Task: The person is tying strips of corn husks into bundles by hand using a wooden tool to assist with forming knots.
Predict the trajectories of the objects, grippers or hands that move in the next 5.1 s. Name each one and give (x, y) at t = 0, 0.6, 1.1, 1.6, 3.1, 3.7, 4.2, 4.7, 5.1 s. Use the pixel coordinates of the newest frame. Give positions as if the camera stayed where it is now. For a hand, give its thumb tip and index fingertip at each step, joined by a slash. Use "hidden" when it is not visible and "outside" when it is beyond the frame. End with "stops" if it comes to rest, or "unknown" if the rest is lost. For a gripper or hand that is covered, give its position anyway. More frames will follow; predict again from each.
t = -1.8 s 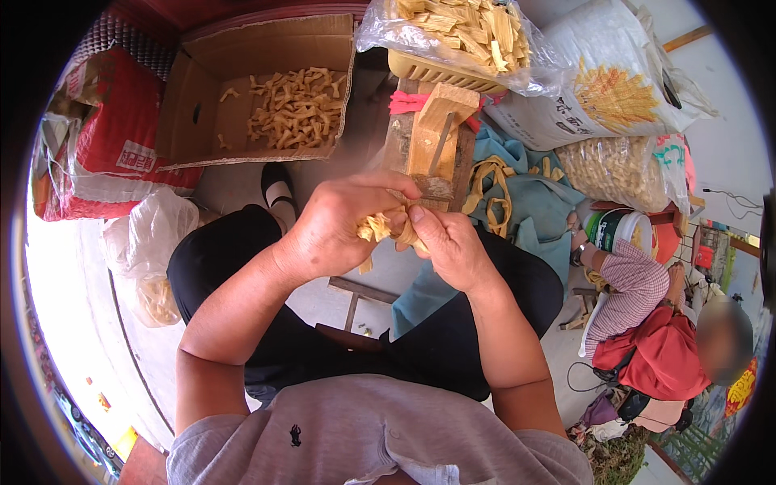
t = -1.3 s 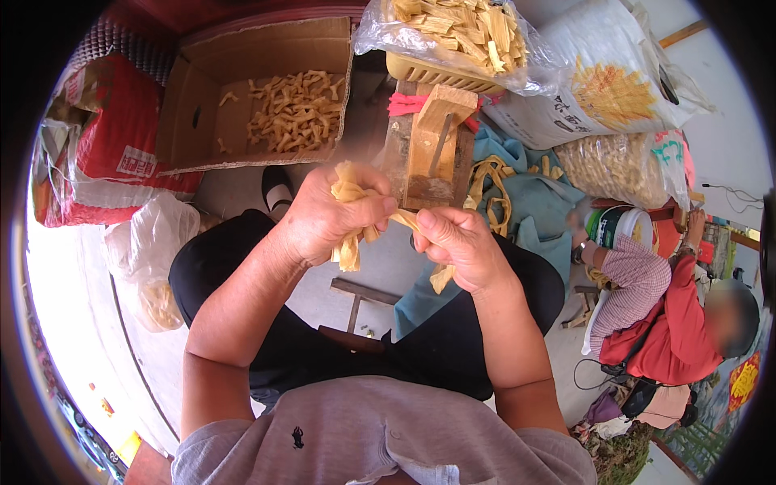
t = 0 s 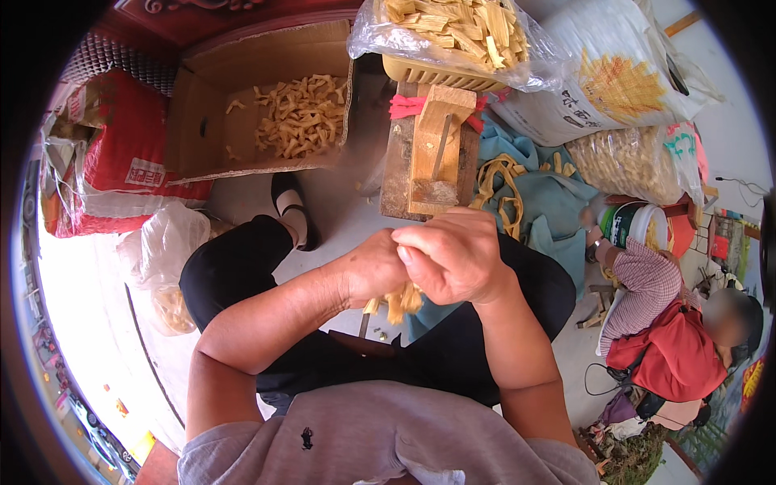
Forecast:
yellow corn husk strip: (410, 291) (401, 244) (396, 221) (408, 218) (402, 228) (410, 248) (404, 217) (398, 216) (407, 226)
bunch of knotted husk pieces: (388, 304) (381, 266) (385, 237) (316, 214) hidden hidden hidden hidden hidden
left hand: (425, 266)/(430, 267) (394, 249)/(410, 220) (388, 231)/(398, 212) (358, 171)/(367, 162) (418, 202)/(427, 202) (394, 256)/(414, 234) (397, 222)/(407, 205) (362, 178)/(374, 169) (398, 218)/(391, 212)
right hand: (410, 240)/(408, 232) (406, 232)/(398, 244) (401, 220)/(411, 225) (450, 211)/(427, 249) (387, 238)/(406, 235) (399, 251)/(395, 255) (417, 209)/(412, 211) (436, 208)/(418, 254) (420, 218)/(423, 236)

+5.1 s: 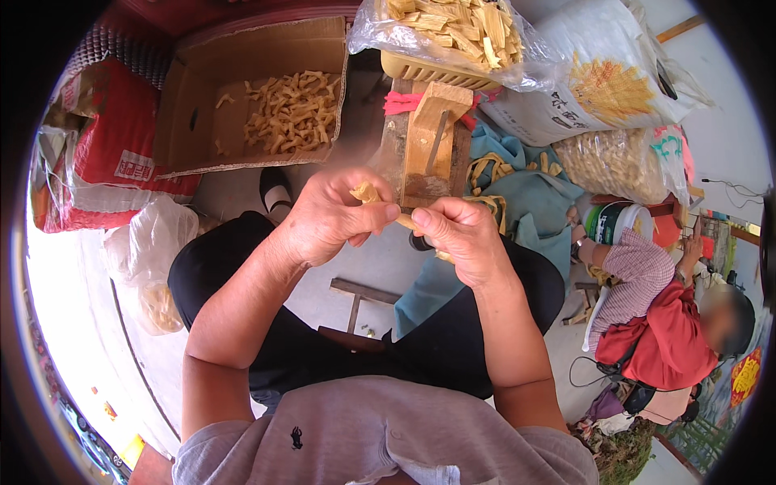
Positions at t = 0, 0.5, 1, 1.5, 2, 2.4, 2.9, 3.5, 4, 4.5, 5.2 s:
yellow corn husk strip: (403, 219) (461, 169) (411, 278) (402, 244) (394, 208) (399, 228) (389, 204) (463, 164) (444, 171) (418, 264) (392, 206)
bunch of knotted husk pieces: hidden (375, 143) (391, 301) (375, 260) (380, 222) (366, 239) (358, 212) (381, 158) (344, 177) (364, 301) (367, 218)
left hand: (394, 211)/(387, 206) (401, 148)/(391, 152) (426, 266)/(416, 281) (384, 249)/(395, 232) (379, 218)/(400, 200) (390, 230)/(399, 224) (405, 223)/(404, 195) (405, 150)/(399, 155) (378, 132)/(392, 140) (420, 307)/(429, 310) (377, 218)/(396, 198)
right hand: (416, 212)/(417, 230) (450, 162)/(464, 168) (413, 239)/(425, 237) (398, 241)/(390, 246) (398, 213)/(404, 209) (401, 219)/(392, 231) (409, 208)/(398, 236) (446, 155)/(462, 157) (429, 179)/(461, 186) (446, 183)/(456, 194) (408, 199)/(405, 206)

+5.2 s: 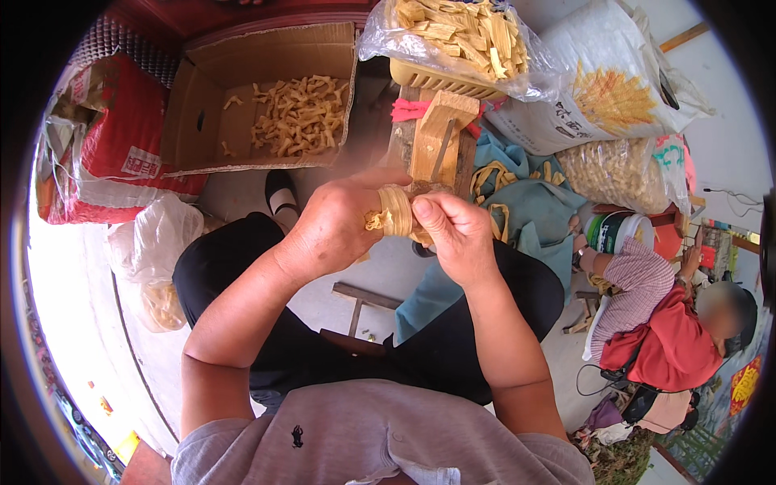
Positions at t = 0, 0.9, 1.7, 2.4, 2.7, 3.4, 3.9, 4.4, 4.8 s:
yellow corn husk strip: (398, 211) (417, 208) (400, 234) (402, 246) (400, 223) (412, 229) (429, 199) (450, 169) (428, 282)
bunch of knotted husk pieces: (373, 222) (362, 207) (380, 234) (383, 270) (379, 230) (329, 216) (357, 204) (375, 179) (394, 286)
left hand: (383, 222)/(402, 203) (410, 197)/(405, 188) (403, 212)/(405, 223) (400, 245)/(408, 224) (386, 230)/(400, 208) (379, 186)/(377, 183) (394, 181)/(393, 178) (402, 157)/(390, 163) (428, 280)/(415, 286)
right hand: (414, 204)/(410, 211) (429, 200)/(431, 212) (390, 238)/(413, 237) (404, 230)/(398, 230) (414, 214)/(412, 211) (437, 211)/(424, 252) (449, 195)/(450, 205) (452, 170)/(466, 177) (428, 224)/(436, 227)

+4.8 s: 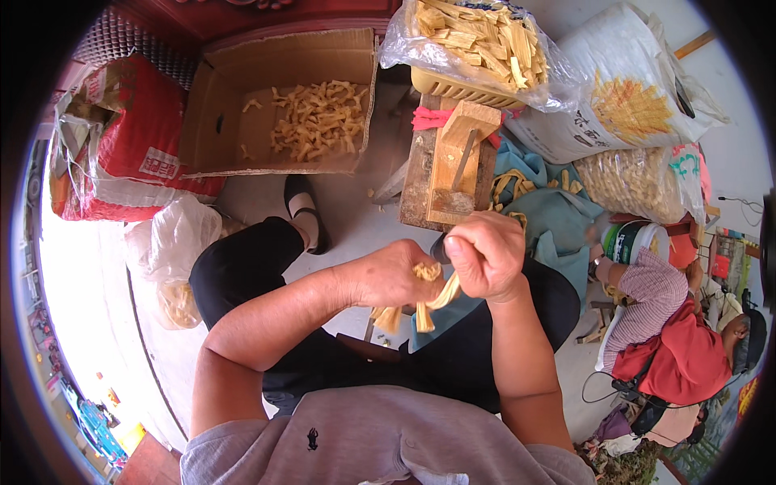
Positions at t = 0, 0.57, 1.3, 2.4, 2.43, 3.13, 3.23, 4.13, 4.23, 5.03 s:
yellow corn husk strip: (446, 291) (428, 263) (426, 237) (462, 182) (461, 181) (432, 214) (422, 226) (420, 263) (416, 244) (412, 238)
bunch of knotted husk pieces: (412, 295) (405, 277) (406, 263) (415, 190) (419, 190) hidden hidden hidden hidden hidden
left hand: (446, 289)/(433, 295) (414, 255)/(426, 237) (411, 249)/(414, 240) (438, 175)/(435, 171) (437, 175)/(433, 171) (389, 158)/(394, 143) (421, 203)/(432, 199) (419, 261)/(447, 241) (425, 245)/(442, 224) (399, 223)/(404, 222)
right hand: (448, 234)/(456, 238) (427, 240)/(421, 243) (422, 233)/(422, 240) (475, 182)/(485, 184) (474, 180)/(485, 182) (429, 217)/(442, 214) (411, 235)/(425, 231) (412, 246)/(405, 258) (429, 225)/(420, 233) (426, 225)/(420, 255)

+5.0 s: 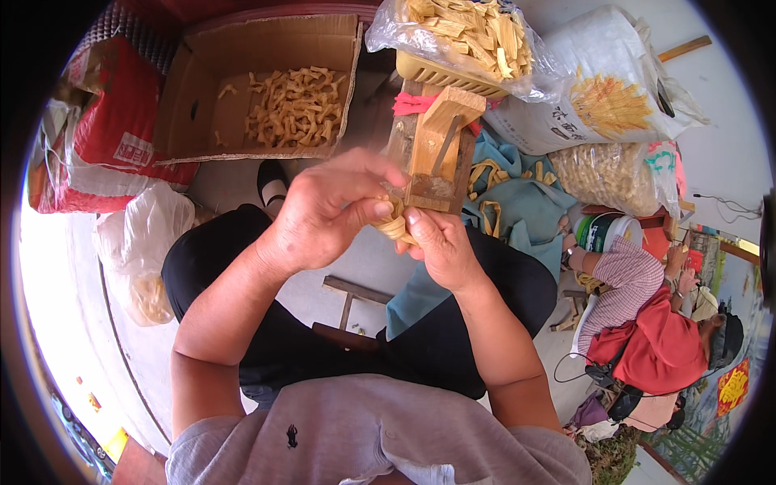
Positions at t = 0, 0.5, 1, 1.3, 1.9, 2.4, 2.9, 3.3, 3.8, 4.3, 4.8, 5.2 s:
yellow corn husk strip: (393, 223) (381, 201) (432, 173) (437, 166) (484, 152) (523, 126) (506, 64) hidden hidden hidden hidden hidden
long yellow corn husk strip: hidden hidden hidden hidden hidden hidden hidden (489, 215) (486, 228) (475, 232) (603, 261) (605, 266)
left hand: (382, 206)/(387, 206) (394, 208)/(395, 195) (422, 170)/(419, 167) (420, 161)/(415, 159) (340, 84)/(343, 102) outside (383, 474)/(444, 482) (425, 339)/(460, 325) (419, 307)/(430, 312) (411, 309)/(419, 316) (469, 301)/(481, 295) (527, 343)/(523, 326)
right hand: (408, 209)/(400, 241) (418, 206)/(411, 243) (457, 171)/(461, 175) (450, 164)/(461, 164) (491, 166)/(495, 155) (516, 151)/(524, 134) (520, 61)/(533, 35) (490, 223)/(491, 215) (474, 244)/(474, 237) (479, 250)/(481, 250) (607, 279)/(595, 277) (641, 294)/(632, 278)

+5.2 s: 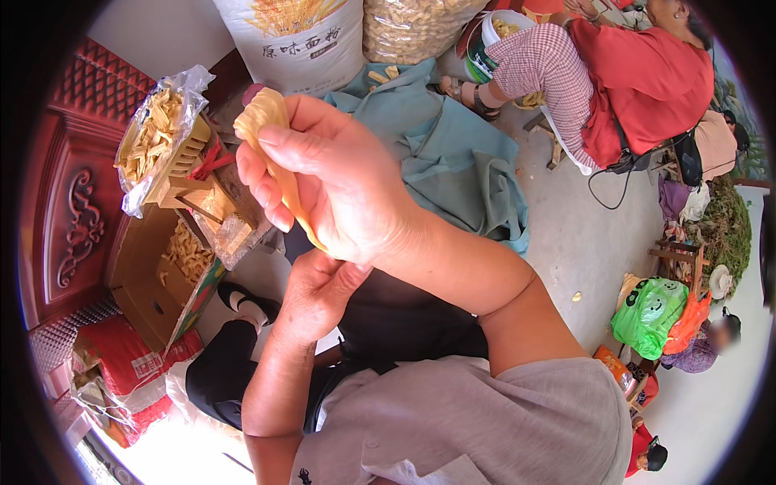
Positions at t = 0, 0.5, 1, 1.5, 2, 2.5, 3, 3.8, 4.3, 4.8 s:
long yellow corn husk strip: (273, 152) (172, 206) (355, 94) (304, 164) (281, 242) (192, 259) (213, 265) (231, 274) (223, 258) (204, 264)
left hand: (362, 265)/(365, 247) (143, 264)/(174, 236) (420, 313)/(412, 249) (163, 302)/(154, 271) (191, 301)/(185, 290) (186, 256)/(173, 236) (207, 263)/(216, 250) (232, 274)/(219, 257) (224, 264)/(223, 253) (182, 266)/(188, 255)
right hand: (275, 131)/(256, 139) (389, 277)/(386, 256) (479, 110)/(385, 201) outside/(468, 9) (326, 140)/(335, 121) (186, 262)/(191, 238) (214, 258)/(214, 250) (215, 277)/(220, 280) (218, 260)/(229, 253) (202, 236)/(232, 270)

